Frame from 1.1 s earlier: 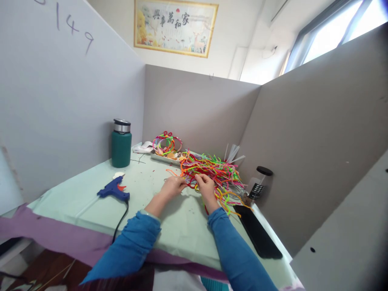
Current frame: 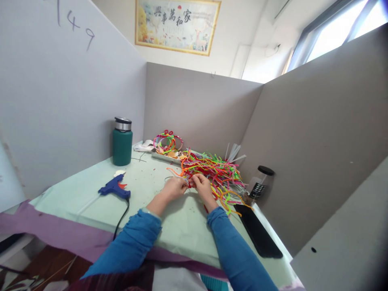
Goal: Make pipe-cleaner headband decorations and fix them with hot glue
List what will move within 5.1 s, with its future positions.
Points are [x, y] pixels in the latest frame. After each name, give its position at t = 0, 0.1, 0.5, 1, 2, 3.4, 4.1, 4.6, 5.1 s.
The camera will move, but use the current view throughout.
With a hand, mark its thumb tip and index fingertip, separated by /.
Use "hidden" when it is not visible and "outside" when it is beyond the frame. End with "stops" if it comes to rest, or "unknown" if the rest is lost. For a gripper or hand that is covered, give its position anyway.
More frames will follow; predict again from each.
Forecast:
thin headband with red pipe cleaner: [190, 184] [190, 184] [189, 182] [187, 177] stops
left hand: [188, 187]/[189, 189] [188, 188]/[190, 190] [188, 187]/[188, 192] [184, 178]/[186, 180] [185, 178]/[185, 178] [184, 174]/[186, 173] [185, 178]/[187, 177] [183, 180]/[185, 178] [185, 180]/[188, 175]
right hand: [193, 176]/[192, 180] [192, 177]/[190, 180] [192, 177]/[189, 178] [193, 177]/[190, 180] [184, 183]/[183, 187] [186, 181]/[184, 178] [191, 179]/[188, 174] [190, 179]/[186, 178] [191, 179]/[187, 177]

